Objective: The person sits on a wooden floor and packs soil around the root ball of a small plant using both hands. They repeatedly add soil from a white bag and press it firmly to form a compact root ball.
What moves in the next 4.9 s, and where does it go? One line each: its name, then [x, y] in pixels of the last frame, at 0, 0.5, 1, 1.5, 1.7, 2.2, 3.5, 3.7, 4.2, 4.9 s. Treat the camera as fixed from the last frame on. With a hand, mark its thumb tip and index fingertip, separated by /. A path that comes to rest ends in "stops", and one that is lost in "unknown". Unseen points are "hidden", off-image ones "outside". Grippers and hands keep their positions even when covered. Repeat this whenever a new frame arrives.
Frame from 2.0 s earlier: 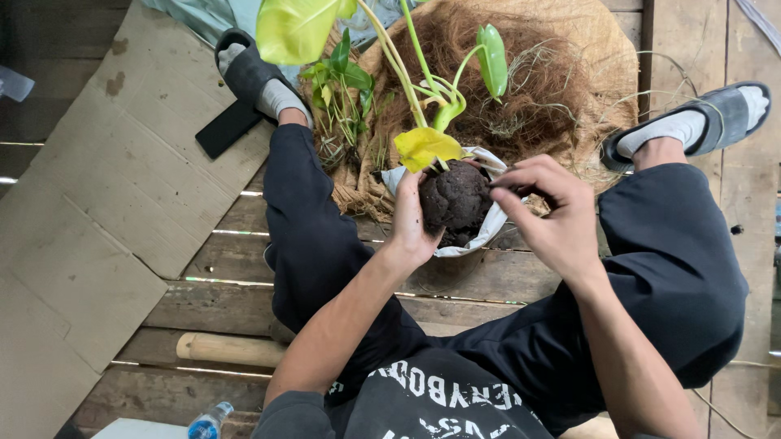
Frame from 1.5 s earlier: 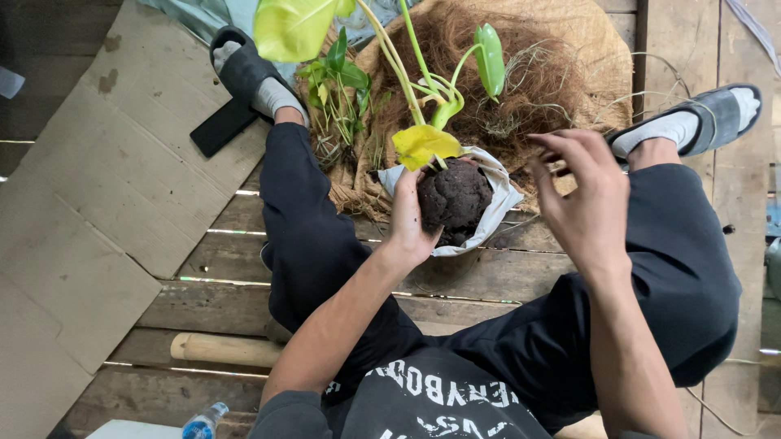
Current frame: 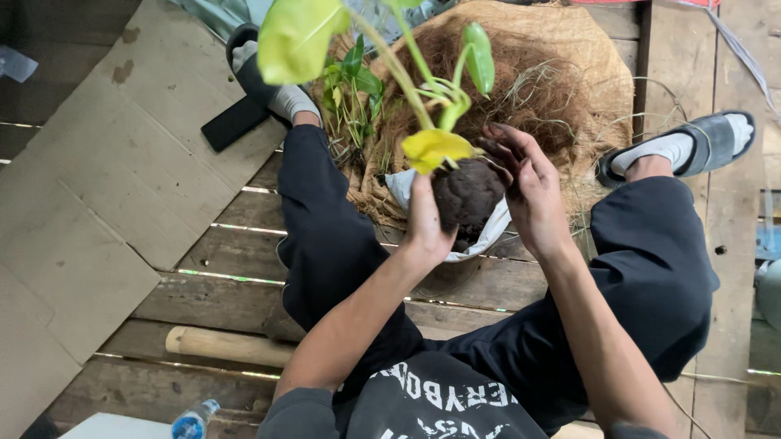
leafy plant with soil root ball: [465, 193] [468, 209] [476, 199] [479, 187] [477, 188] [478, 194] [475, 201] [470, 208] [472, 195] [487, 196]
left hand: [431, 158]/[464, 156] [438, 165]/[446, 135] [431, 164]/[445, 140] [432, 151]/[456, 132] [443, 148]/[455, 130] [445, 155]/[465, 138] [442, 157]/[476, 149] [447, 159]/[483, 160] [438, 155]/[478, 147] [446, 164]/[470, 147]
right hand: [527, 165]/[497, 127] [472, 188]/[462, 152] [454, 205]/[462, 180] [466, 185]/[470, 159] [456, 190]/[467, 159] [457, 196]/[470, 163] [489, 185]/[483, 160] [483, 188]/[475, 162] [492, 182]/[484, 155] [509, 186]/[496, 160]

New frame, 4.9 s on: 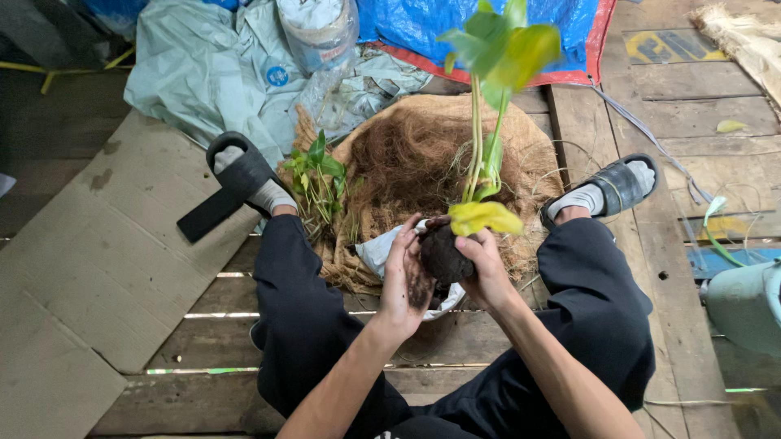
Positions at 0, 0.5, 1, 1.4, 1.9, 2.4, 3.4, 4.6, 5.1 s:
leafy plant with soil root ball: [445, 252] [436, 257] [436, 259] [427, 261] [418, 264] [413, 257] stops
left hand: [405, 228]/[425, 214] [417, 235]/[415, 202] [405, 235]/[419, 212] [390, 233]/[423, 234] [378, 231]/[414, 231] [376, 230]/[408, 224] [373, 237]/[407, 232] stops
right hand: [462, 241]/[449, 223] [429, 267]/[426, 235] [415, 270]/[435, 213] [415, 275]/[434, 210] [450, 246]/[449, 192] [451, 243]/[451, 233] [416, 263]/[398, 259] [450, 223]/[462, 205] [445, 266]/[439, 254]

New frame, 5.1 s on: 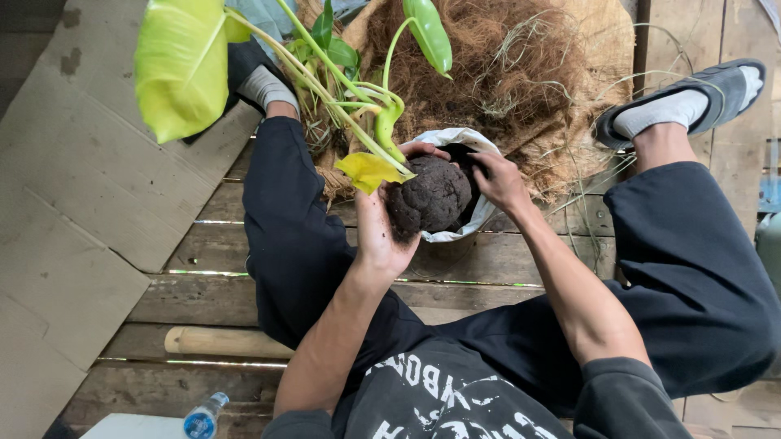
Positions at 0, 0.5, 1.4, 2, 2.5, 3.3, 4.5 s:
small clump of dark soil: hidden hidden hidden hidden hidden [462, 153] [512, 138]
left hand: [378, 155]/[426, 151] [375, 156]/[420, 150] [378, 159]/[421, 153] [375, 162]/[415, 156] [372, 159]/[412, 151] [367, 155]/[407, 143] [384, 152]/[419, 142]
right hand: [474, 173]/[469, 158] [482, 161]/[485, 139] [438, 159]/[453, 141] [430, 157]/[431, 145] [432, 161]/[435, 148] [456, 164]/[454, 148] [492, 157]/[491, 145]

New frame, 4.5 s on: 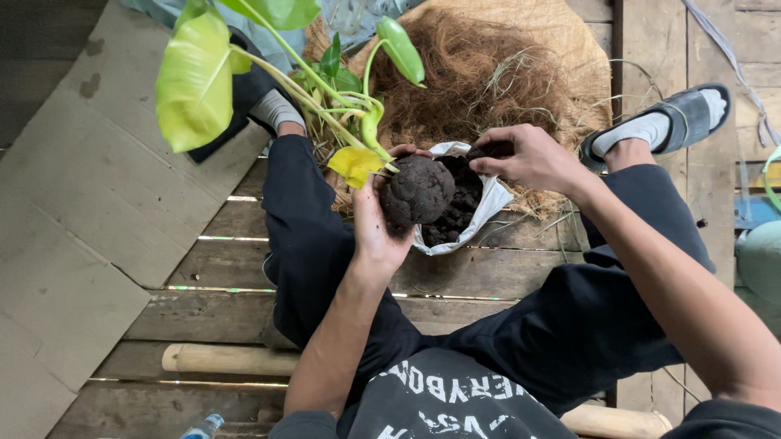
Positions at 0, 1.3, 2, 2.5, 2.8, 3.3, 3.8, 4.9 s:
leafy plant with soil root ball: [415, 190] [331, 86] [373, 114] [429, 128] [439, 139] [445, 149] [450, 149] [426, 124]
small clump of dark soil: [492, 150] [481, 179] [510, 157] [529, 131] [551, 117] [520, 121] [552, 116] [547, 116]
left hand: [377, 160]/[408, 150] [288, 42]/[327, 43] [336, 61]/[382, 84] [408, 70]/[456, 91] [419, 78]/[477, 99] [431, 82]/[490, 115] [438, 85]/[497, 110] [406, 61]/[469, 74]
right hand: [474, 166]/[474, 157] [484, 192]/[476, 174] [496, 163]/[488, 157] [529, 140]/[521, 129] [559, 124]/[556, 115] [529, 128]/[525, 119] [563, 123]/[556, 117] [542, 126]/[543, 98]

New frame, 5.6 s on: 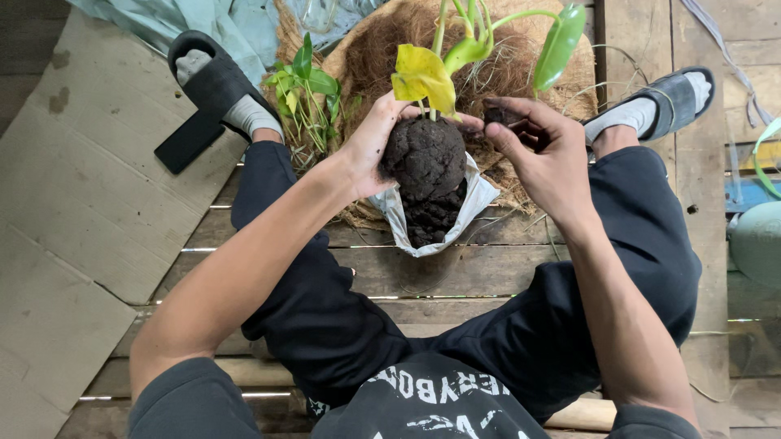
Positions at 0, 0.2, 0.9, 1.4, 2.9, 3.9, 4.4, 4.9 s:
leafy plant with soil root ball: [423, 156] [423, 155] [406, 136] [394, 120] [426, 155] [426, 158] stops
small clump of dark soil: [495, 117] [496, 116] [535, 104] [520, 110] [499, 120] [495, 122] [494, 118] [496, 114]
left hand: [412, 87]/[474, 121] [411, 82]/[473, 121] [386, 67]/[455, 99] [372, 55]/[434, 82] [417, 94]/[464, 115] [422, 92]/[453, 117] [423, 91]/[455, 119] [419, 100]/[453, 106]
right hand: [488, 130]/[492, 102] [490, 134]/[493, 103] [539, 109]/[539, 91] [541, 106]/[524, 93] [513, 119]/[499, 101] [506, 117]/[495, 101] [490, 132]/[490, 112] [504, 120]/[503, 98]

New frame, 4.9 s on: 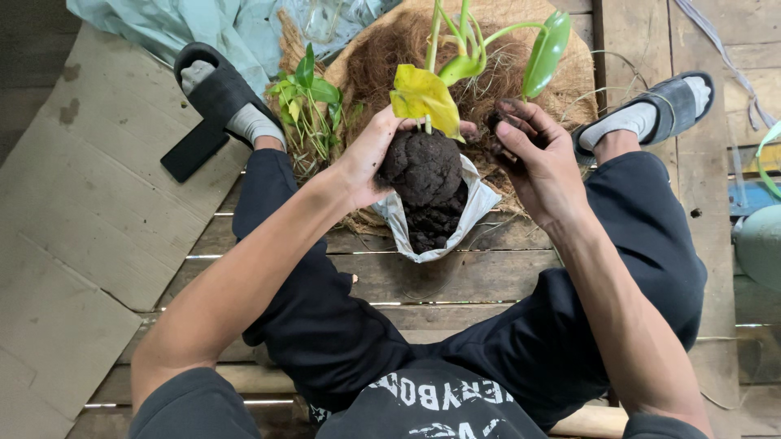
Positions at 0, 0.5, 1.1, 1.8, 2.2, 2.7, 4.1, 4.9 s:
leafy plant with soil root ball: [421, 167] [420, 165] [417, 159] [406, 148] [415, 147] [422, 149] [411, 182] [415, 192]
small clump of dark soil: [497, 122] [487, 129] [470, 141] [501, 129] [500, 131] [506, 131] [463, 152] [466, 157]
left hand: [420, 108]/[454, 114] [412, 103]/[436, 125] [405, 103]/[444, 121] [393, 86]/[455, 106] [398, 90]/[458, 107] [406, 87]/[465, 110] [376, 128]/[426, 130] [388, 144]/[431, 143]
right hand: [505, 127]/[503, 106] [492, 128]/[483, 113] [474, 151]/[469, 142] [499, 140]/[498, 125] [501, 143]/[502, 118] [512, 132]/[502, 113] [470, 164]/[467, 139] [463, 172]/[463, 150]

